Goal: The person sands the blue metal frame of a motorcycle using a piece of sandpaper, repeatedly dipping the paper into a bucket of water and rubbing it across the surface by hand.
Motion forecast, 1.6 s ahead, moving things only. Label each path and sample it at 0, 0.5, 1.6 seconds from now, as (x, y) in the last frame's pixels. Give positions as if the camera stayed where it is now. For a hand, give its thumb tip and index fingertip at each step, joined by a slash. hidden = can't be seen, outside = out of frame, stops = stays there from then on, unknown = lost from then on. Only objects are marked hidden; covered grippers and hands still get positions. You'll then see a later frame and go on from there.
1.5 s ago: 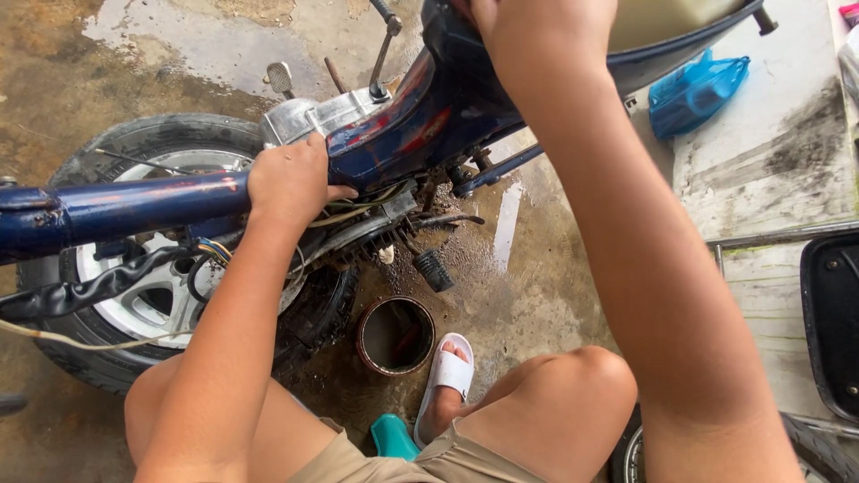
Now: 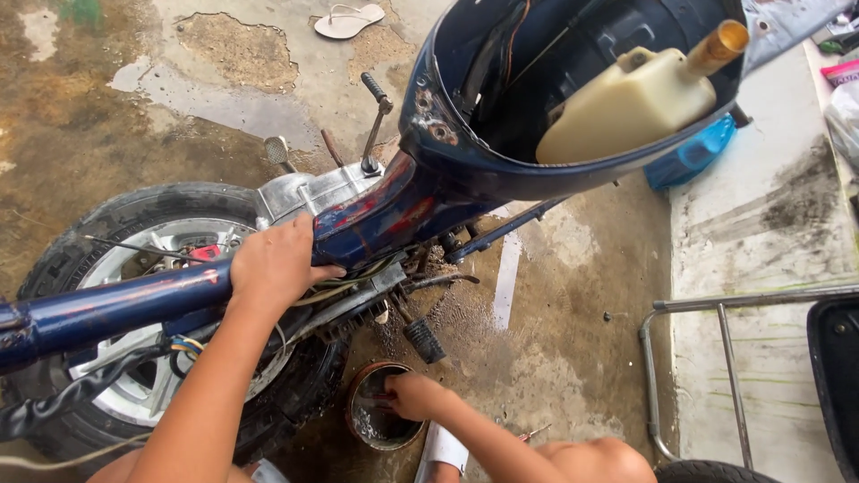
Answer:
small reddish-brown piece of sandpaper: (384, 400) (401, 358) (395, 336)
left hand: (345, 276)/(299, 238) (442, 94)/(466, 81) (421, 106)/(420, 108)
right hand: (395, 402)/(393, 402) (416, 356)/(410, 354) (414, 336)/(406, 337)

